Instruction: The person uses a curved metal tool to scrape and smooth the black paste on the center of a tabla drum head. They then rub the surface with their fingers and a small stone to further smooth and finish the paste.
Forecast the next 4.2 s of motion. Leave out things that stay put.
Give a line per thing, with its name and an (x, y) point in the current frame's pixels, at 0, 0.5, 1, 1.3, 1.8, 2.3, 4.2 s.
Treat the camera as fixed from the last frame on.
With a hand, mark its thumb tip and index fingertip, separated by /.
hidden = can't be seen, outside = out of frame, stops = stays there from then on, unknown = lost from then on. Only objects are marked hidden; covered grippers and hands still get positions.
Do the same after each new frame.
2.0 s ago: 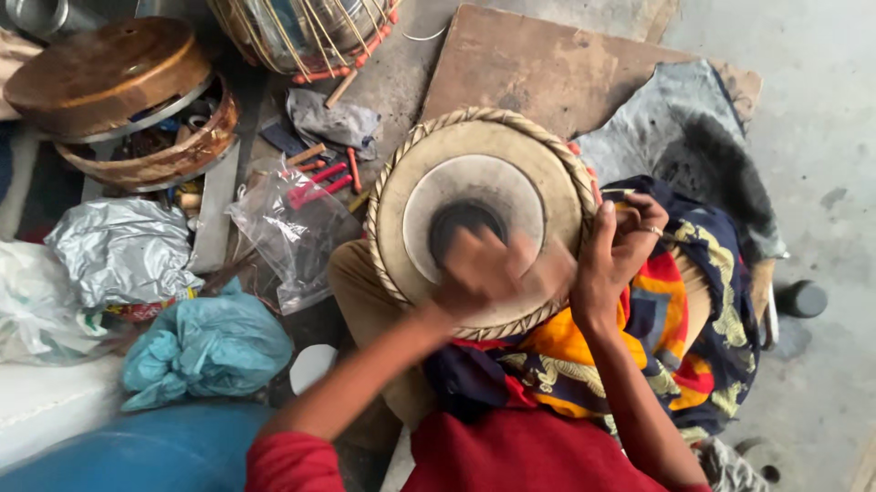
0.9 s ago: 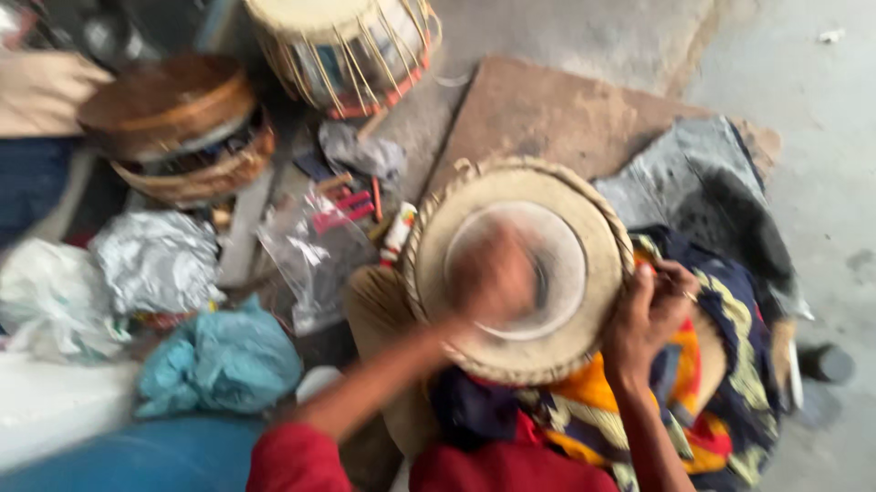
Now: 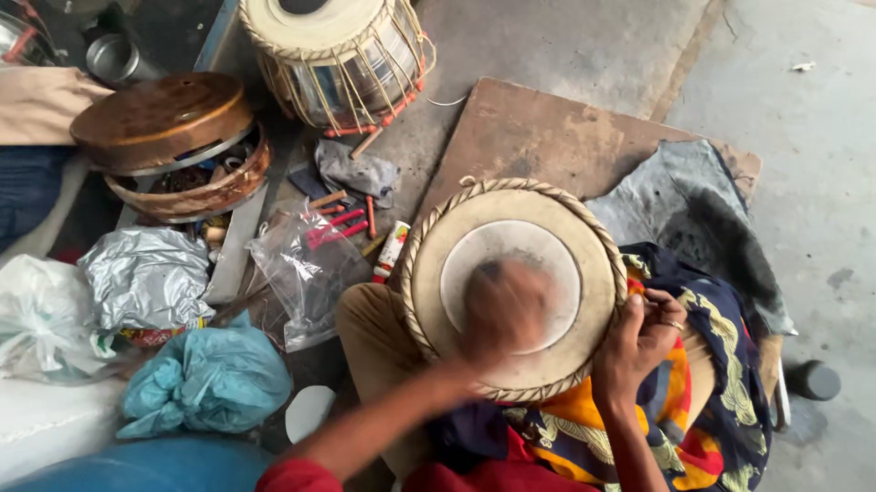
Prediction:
tabla drum with black paste center: (513, 290) (504, 284) (489, 273) (489, 270) (497, 273) (495, 282) (495, 273)
left hand: (527, 287)/(523, 277) (533, 307)/(544, 289) (496, 248)/(504, 227) (503, 271)/(502, 254) (533, 291)/(529, 275) (488, 266)/(487, 245) (447, 201)/(447, 179)
right hand: (639, 299)/(650, 296) (627, 292)/(638, 288) (602, 272)/(613, 272) (605, 271)/(618, 270) (618, 273)/(633, 269) (613, 283)/(630, 279) (611, 276)/(623, 276)

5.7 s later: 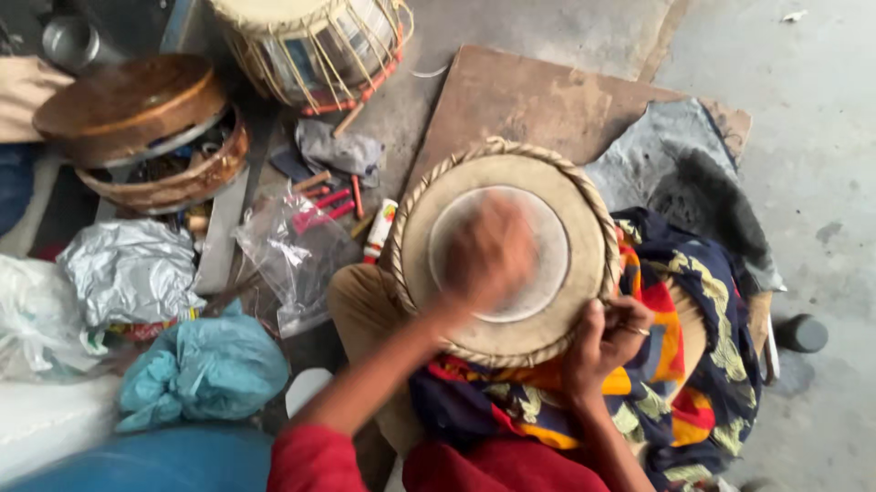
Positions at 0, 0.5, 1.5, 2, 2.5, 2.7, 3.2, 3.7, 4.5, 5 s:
tabla drum with black paste center: (504, 253) (502, 265) (485, 284) (467, 269) (472, 270) (468, 266) (465, 259) (464, 264) (470, 252) (475, 257)
left hand: (519, 226)/(515, 205) (520, 255)/(521, 240) (508, 285)/(505, 280) (448, 227)/(435, 208) (411, 214)/(400, 213) (444, 237)/(434, 223) (477, 266)/(479, 267) (466, 257)/(462, 268) (484, 254)/(482, 240) (445, 215)/(444, 205)
right hand: (600, 301)/(619, 300) (592, 319)/(613, 320) (574, 342)/(596, 344) (536, 317)/(565, 321) (538, 314)/(571, 317) (535, 307)/(566, 314) (534, 300)/(565, 306) (527, 307)/(559, 310) (538, 296)/(568, 297) (544, 297)/(572, 302)

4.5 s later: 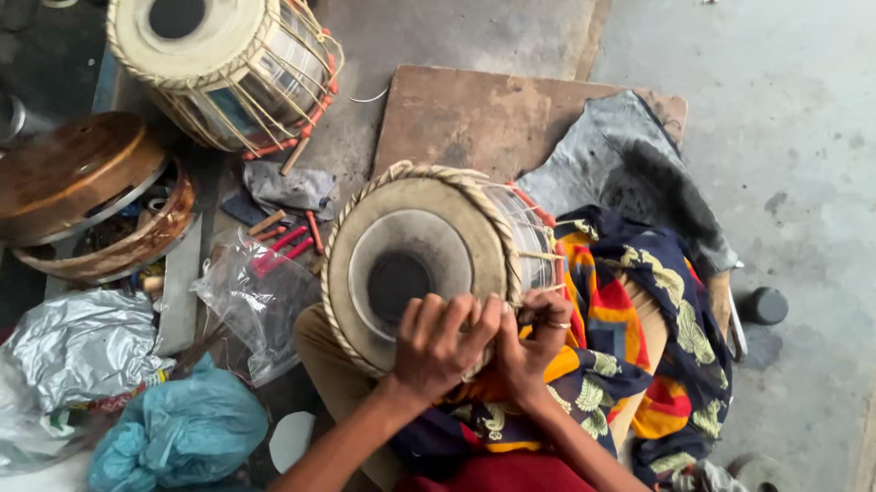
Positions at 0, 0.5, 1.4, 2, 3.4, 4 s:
tabla drum with black paste center: (433, 273) (438, 278) (454, 280) (460, 263) (447, 268) (455, 280)
left hand: (444, 275)/(440, 261) (400, 241)/(398, 232) (401, 200)/(388, 188) (426, 211)/(411, 197) (452, 262)/(439, 266) (488, 279)/(486, 280)
right hand: (506, 307)/(535, 304) (511, 308)/(538, 309) (537, 313)/(563, 311) (549, 304)/(571, 305) (533, 304)/(552, 306) (546, 314)/(565, 310)

